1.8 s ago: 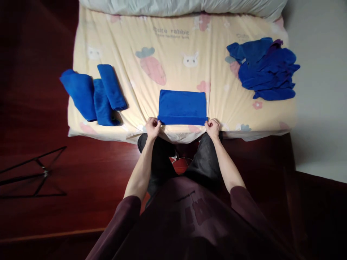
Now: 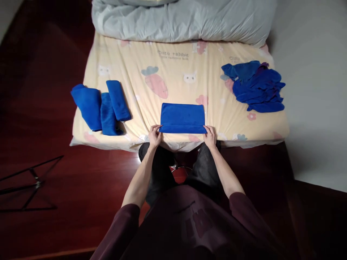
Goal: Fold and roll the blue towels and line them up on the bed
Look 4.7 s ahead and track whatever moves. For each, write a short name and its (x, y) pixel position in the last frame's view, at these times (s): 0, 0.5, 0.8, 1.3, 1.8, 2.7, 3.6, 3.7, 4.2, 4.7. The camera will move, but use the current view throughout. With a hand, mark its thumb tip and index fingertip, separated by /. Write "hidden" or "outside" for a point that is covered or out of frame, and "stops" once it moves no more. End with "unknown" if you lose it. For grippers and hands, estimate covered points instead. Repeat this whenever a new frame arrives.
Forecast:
blue towel: (183, 118) (182, 119) (183, 120) (182, 123) (182, 124) (182, 124) (182, 123) (182, 123) (183, 125) (183, 128)
left hand: (161, 131)/(162, 126) (162, 129)/(161, 129) (162, 129)/(161, 130) (158, 127)/(159, 132) (158, 128)/(159, 133) (158, 128)/(158, 132) (171, 135)/(173, 125) (169, 133)/(173, 124) (165, 131)/(171, 128) (163, 127)/(161, 125)
right hand: (205, 134)/(202, 126) (205, 131)/(203, 128) (204, 130)/(204, 131) (204, 130)/(204, 135) (204, 131)/(207, 137) (205, 130)/(207, 135) (196, 134)/(192, 127) (196, 133)/(192, 126) (200, 133)/(194, 128) (200, 126)/(203, 126)

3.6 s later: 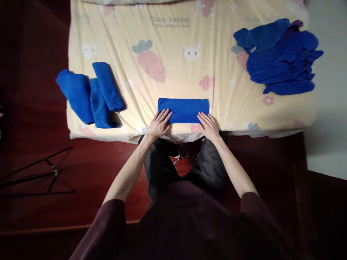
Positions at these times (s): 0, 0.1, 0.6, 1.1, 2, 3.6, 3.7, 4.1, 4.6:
blue towel: (183, 111) (183, 111) (184, 113) (184, 116) (180, 116) (95, 82) (76, 84) (89, 89) (85, 90)
left hand: (171, 125)/(173, 113) (169, 123)/(173, 112) (164, 121)/(170, 117) (162, 116)/(159, 114) (174, 127)/(171, 127) (86, 74)/(76, 65) (81, 77)/(71, 69) (83, 87)/(75, 79) (77, 85)/(72, 80)
right hand: (199, 124)/(195, 115) (200, 122)/(195, 114) (204, 122)/(197, 117) (205, 114)/(207, 114) (194, 114)/(193, 107) (123, 120)/(126, 111) unknown

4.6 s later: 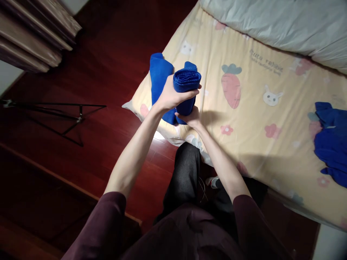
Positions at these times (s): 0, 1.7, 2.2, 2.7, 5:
blue towel: (186, 91) (204, 99) (201, 100) (197, 101) (197, 101)
blue towel: hidden hidden outside outside (218, 246)
left hand: (201, 93)/(194, 84) (216, 131)/(218, 123) unknown
right hand: (174, 114)/(182, 108) outside outside outside outside

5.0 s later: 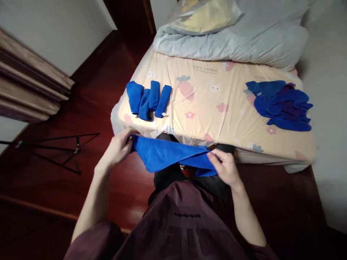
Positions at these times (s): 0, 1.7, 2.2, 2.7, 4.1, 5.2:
blue towel: (171, 154) (133, 167) (143, 154) (202, 161) (224, 112) (220, 121)
right hand: (207, 154)/(211, 164) (193, 187)/(191, 186) (249, 156)/(248, 156) (322, 185)/(318, 183) (264, 136)/(266, 136) (260, 141)/(260, 144)

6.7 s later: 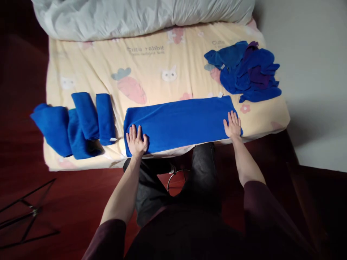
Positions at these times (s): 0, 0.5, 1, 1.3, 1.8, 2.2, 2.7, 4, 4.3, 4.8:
left hand: (145, 135)/(140, 125) (154, 135)/(148, 126) (208, 125)/(209, 116) (179, 118)/(179, 109) (153, 114)/(150, 106) (135, 108)/(133, 106) (158, 105)/(158, 100) (151, 133)/(149, 123) stops
right hand: (226, 120)/(229, 113) (226, 120)/(229, 112) (226, 120)/(228, 111) (226, 120)/(229, 112) (226, 120)/(229, 113) (226, 120)/(229, 113) (227, 120)/(229, 113) (223, 118)/(227, 111) (158, 128)/(151, 116) (183, 114)/(179, 106)

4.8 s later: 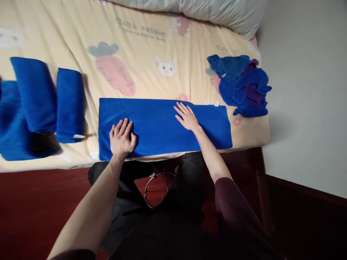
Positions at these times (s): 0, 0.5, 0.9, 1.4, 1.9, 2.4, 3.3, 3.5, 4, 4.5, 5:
left hand: (136, 136)/(134, 122) (136, 135)/(134, 121) (136, 134)/(133, 122) (137, 135)/(133, 122) (136, 132)/(135, 121) (130, 138)/(129, 126) (116, 187)/(104, 174) (129, 185)/(127, 168) (157, 130)/(163, 120) (112, 104)/(108, 92) (113, 165)/(109, 151)
right hand: (177, 117)/(173, 108) (221, 108)/(217, 104) (225, 103)/(222, 101) (183, 124)/(179, 114) (218, 104)/(220, 99) (222, 140)/(224, 132) (179, 172)/(182, 156) (164, 175)/(161, 161) (171, 166)/(173, 153) (170, 166)/(172, 158) (176, 157)/(175, 155)

